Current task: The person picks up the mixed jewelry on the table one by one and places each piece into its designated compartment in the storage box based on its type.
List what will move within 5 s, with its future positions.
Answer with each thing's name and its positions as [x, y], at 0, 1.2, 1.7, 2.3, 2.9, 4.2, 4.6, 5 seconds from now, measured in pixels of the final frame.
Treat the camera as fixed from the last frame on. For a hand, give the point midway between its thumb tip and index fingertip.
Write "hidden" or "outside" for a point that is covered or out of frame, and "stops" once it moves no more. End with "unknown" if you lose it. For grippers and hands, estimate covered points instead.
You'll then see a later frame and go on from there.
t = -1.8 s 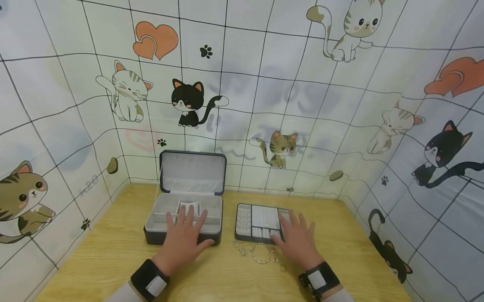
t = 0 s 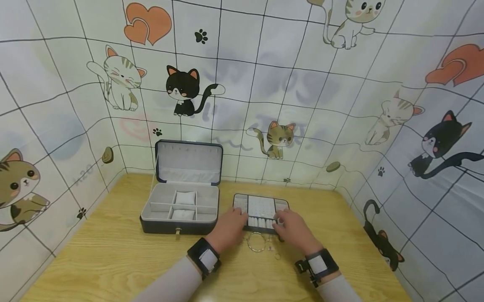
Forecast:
right hand: [277, 223] [283, 238] [287, 238] [284, 239] [282, 240] [277, 229] [278, 223] [278, 220]

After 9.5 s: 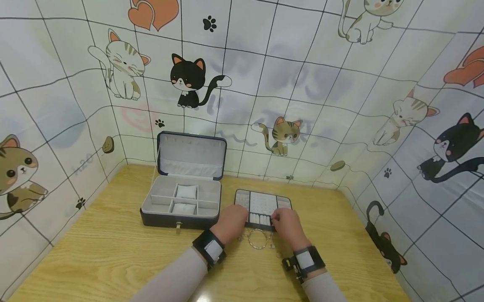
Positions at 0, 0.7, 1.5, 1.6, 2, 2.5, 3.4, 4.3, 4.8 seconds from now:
right hand: [275, 221] [275, 220] [275, 221] [274, 221] [275, 221] [276, 220] [284, 237] [285, 251] [287, 250]

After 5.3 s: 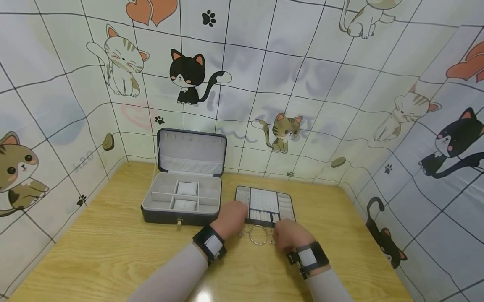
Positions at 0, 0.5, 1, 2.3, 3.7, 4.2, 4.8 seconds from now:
thin silver ring: hidden hidden hidden [275, 230] [277, 216] [275, 215] [275, 212]
right hand: [287, 247] [288, 246] [290, 245] [282, 235] [281, 218] stops

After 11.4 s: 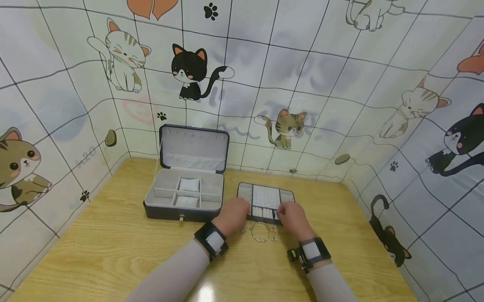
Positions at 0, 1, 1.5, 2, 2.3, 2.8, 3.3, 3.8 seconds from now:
right hand: [281, 215] [282, 218] [276, 226] [276, 232] stops

